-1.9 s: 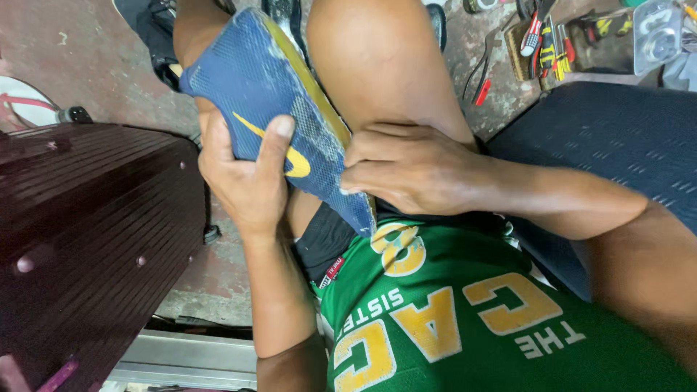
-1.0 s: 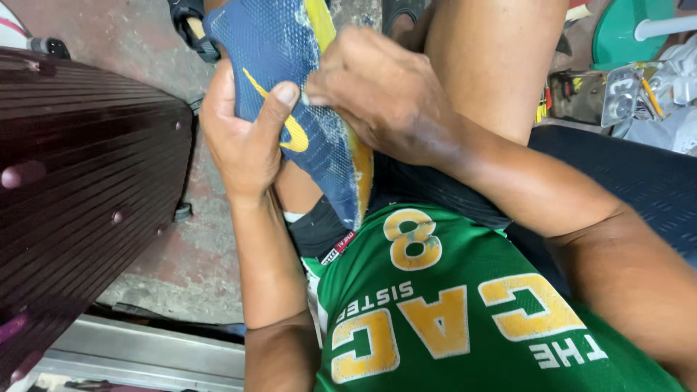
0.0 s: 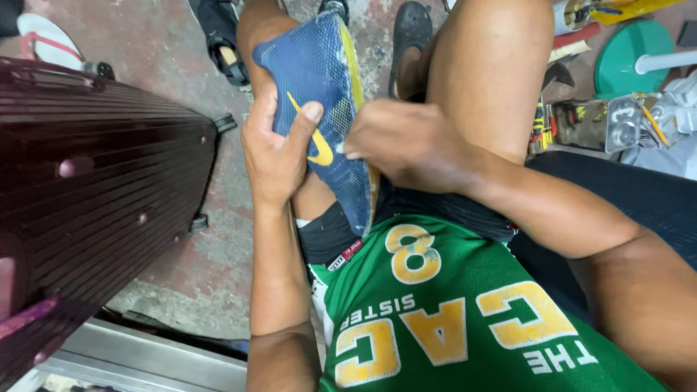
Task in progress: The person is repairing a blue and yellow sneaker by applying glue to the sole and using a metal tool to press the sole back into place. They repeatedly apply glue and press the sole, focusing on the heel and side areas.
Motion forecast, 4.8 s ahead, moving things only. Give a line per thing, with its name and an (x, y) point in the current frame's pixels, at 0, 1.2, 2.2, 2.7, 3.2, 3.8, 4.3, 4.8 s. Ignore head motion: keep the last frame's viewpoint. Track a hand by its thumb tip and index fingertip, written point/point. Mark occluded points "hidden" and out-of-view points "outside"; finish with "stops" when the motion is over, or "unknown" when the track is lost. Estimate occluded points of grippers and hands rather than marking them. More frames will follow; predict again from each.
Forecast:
blue sneaker with yellow swoosh: (321, 114) (307, 167) (231, 85) outside outside (577, 33) (557, 71) (546, 67)
small white cloth wad: (341, 147) (382, 80) (479, 37) hidden hidden hidden hidden hidden
left hand: (314, 106)/(302, 90) (265, 172)/(273, 129) (226, 132)/(198, 122) (431, 103)/(444, 79) (436, 19)/outside (412, 31)/outside (402, 36)/(395, 2) (398, 50)/(389, 11)
right hand: (350, 135)/(347, 128) (412, 68)/(407, 69) (483, 40)/(474, 33) (507, 43)/(430, 84) (556, 38)/(531, 38) (544, 63)/(554, 74) (554, 81)/(560, 81) (559, 83)/(540, 85)

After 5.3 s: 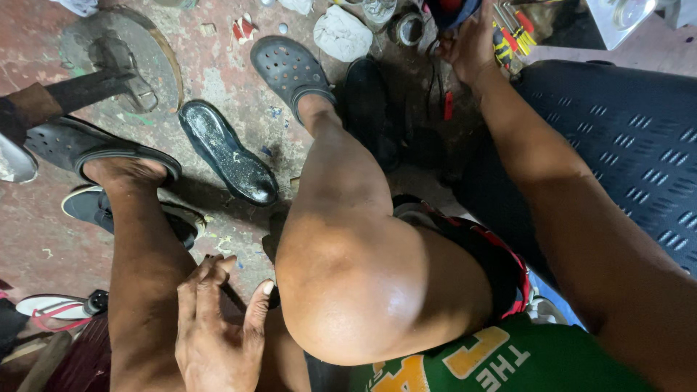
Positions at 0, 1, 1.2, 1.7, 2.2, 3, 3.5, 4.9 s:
blue sneaker with yellow swoosh: (450, 11) (452, 28) stops
blue sneaker with yellow swoosh: (316, 25) (319, 39) (360, 159) outside outside outside outside hidden
left hand: (270, 286)/(227, 259) (283, 325)/(244, 306) (268, 340)/(243, 331) outside/(217, 385) outside outside outside unknown
right hand: outside/(449, 15) (355, 8)/outside (378, 105)/(403, 67) (423, 329)/(414, 300) outside/(411, 342) (337, 390)/(336, 362) outside outside

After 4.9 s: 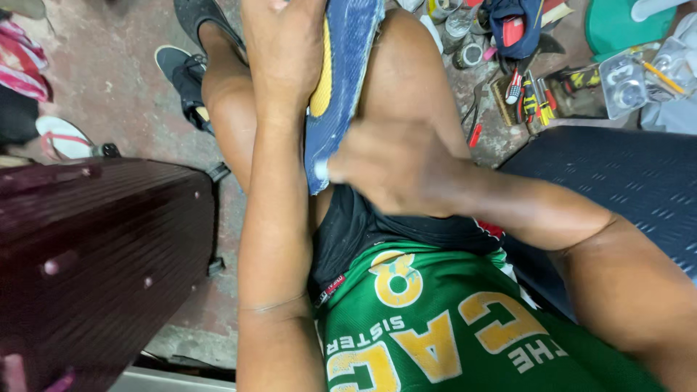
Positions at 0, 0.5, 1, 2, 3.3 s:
blue sneaker with yellow swoosh: hidden hidden (335, 84) (283, 41) (333, 8)
small white cloth wad: (321, 169) (324, 179) (385, 29) hidden hidden
dark metal scissors: (475, 103) hidden hidden hidden (465, 53)
right hand: (345, 165)/(336, 164) (344, 183)/(335, 179) (405, 40)/(410, 33) unknown

